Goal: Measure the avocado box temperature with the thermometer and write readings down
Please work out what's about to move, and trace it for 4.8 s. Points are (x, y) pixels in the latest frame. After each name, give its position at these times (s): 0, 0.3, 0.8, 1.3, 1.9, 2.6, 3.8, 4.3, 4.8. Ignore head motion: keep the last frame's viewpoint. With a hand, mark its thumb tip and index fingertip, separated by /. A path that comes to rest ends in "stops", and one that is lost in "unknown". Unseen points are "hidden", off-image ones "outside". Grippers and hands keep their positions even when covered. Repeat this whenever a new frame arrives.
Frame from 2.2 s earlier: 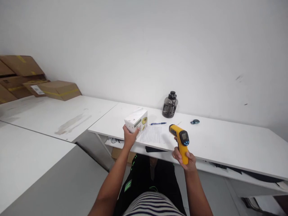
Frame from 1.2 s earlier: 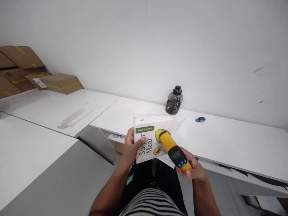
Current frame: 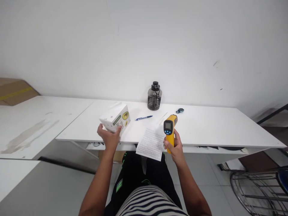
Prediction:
yellow infrared thermometer: (170, 130) (162, 127) (162, 130) (167, 122) stops
blue pen: (144, 118) (144, 118) (144, 118) (144, 118) (144, 118) (150, 122) stops
written sheet of paper: (151, 143) (151, 144) (141, 133) (144, 131) (141, 133) stops
right hand: (165, 140)/(170, 129) (158, 133)/(163, 127) (158, 136)/(163, 131) (165, 127)/(170, 122) (152, 120)/(149, 115) (153, 120)/(151, 123) (150, 125)/(152, 130) stops

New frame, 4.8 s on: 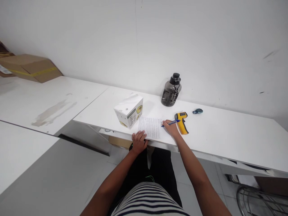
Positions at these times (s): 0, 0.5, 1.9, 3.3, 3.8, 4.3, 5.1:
right hand: (164, 121)/(164, 126) (164, 121)/(165, 127) (167, 117)/(164, 122) stops

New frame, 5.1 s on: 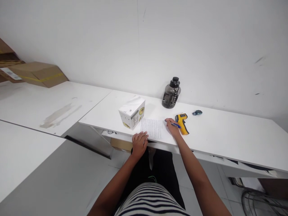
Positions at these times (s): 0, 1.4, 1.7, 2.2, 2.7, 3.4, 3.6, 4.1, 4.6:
white avocado Super Meal box: (132, 113) (131, 112) (131, 112) (129, 112) (134, 125) (141, 126) (141, 128) (142, 125) (131, 109)
yellow infrared thermometer: (182, 122) (182, 122) (182, 122) (181, 119) (178, 128) (169, 162) (169, 166) (168, 160) (174, 144)
blue pen: (173, 124) (167, 127) (165, 126) (163, 128) stops
left hand: (146, 138)/(148, 136) (135, 123)/(125, 119) (134, 123)/(124, 119) (131, 121)/(122, 118) (125, 126)/(129, 122) (135, 139)/(130, 131) (137, 144)/(131, 134) (137, 138)/(129, 130) (135, 116)/(124, 112)
right hand: (167, 118)/(164, 121) (166, 123)/(162, 119) (168, 124)/(163, 118) (177, 121)/(178, 117) (175, 128)/(176, 121) (171, 179)/(169, 144) (172, 181)/(167, 151) (171, 169)/(166, 146) (169, 148)/(177, 134)

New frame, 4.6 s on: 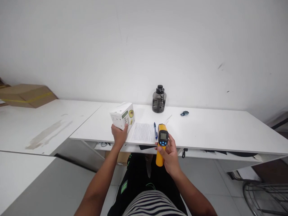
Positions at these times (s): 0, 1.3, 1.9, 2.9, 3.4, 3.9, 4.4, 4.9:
yellow infrared thermometer: (162, 141) (171, 124) stops
blue pen: (155, 130) (155, 130) (155, 131) (164, 132) stops
left hand: (127, 124)/(116, 122) (130, 127)/(118, 124) (132, 129)/(116, 122) stops
right hand: (159, 146)/(166, 133) (170, 129)/(173, 121) (153, 125)/(157, 118) (157, 126)/(158, 129) (155, 127)/(157, 132) stops

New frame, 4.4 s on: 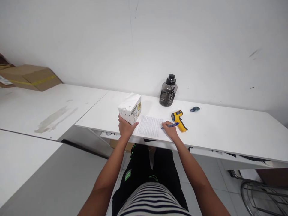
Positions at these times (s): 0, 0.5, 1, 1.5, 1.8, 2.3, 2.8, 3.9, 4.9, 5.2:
white avocado Super Meal box: (130, 109) (130, 109) (130, 109) (130, 109) (130, 109) (131, 108) (128, 109) (146, 129) (147, 133) (136, 119)
yellow infrared thermometer: (179, 120) (179, 120) (179, 120) (179, 120) (179, 120) (177, 117) (177, 117) (171, 142) (169, 144) (165, 139)
blue pen: (171, 125) (171, 126) (171, 125) (172, 127) (161, 125) (156, 118) stops
left hand: (137, 122)/(119, 113) (137, 122)/(119, 114) (137, 122)/(119, 113) (137, 122)/(119, 113) (136, 122)/(119, 113) (136, 122)/(120, 114) (135, 121)/(119, 115) (141, 147)/(129, 127) (143, 149)/(132, 130) (138, 131)/(122, 121)
right hand: (162, 122)/(165, 128) (163, 122)/(165, 128) (163, 122)/(166, 128) (164, 120)/(164, 123) (164, 123)/(163, 117) (173, 120)/(176, 116) (173, 120)/(180, 118) (172, 155)/(170, 150) (170, 157)/(166, 146) (161, 151)/(162, 138)

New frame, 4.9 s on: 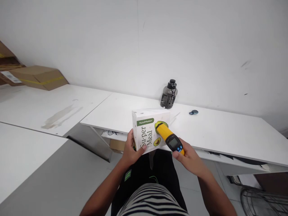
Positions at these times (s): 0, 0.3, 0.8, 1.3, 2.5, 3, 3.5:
white avocado Super Meal box: (150, 130) (139, 117) (133, 107) (136, 108) stops
yellow infrared thermometer: (170, 138) (167, 134) (166, 132) (177, 122) stops
blue pen: (158, 116) (158, 116) (158, 116) (158, 116) (172, 127) stops
left hand: (146, 144)/(135, 128) (140, 129)/(126, 120) (138, 117)/(127, 112) (138, 119)/(128, 112) (137, 118)/(128, 110) stops
right hand: (171, 149)/(167, 142) (162, 146)/(163, 135) (160, 142)/(163, 131) (175, 128)/(180, 122) (165, 121)/(163, 125) (164, 124)/(165, 130) (164, 124)/(165, 130)

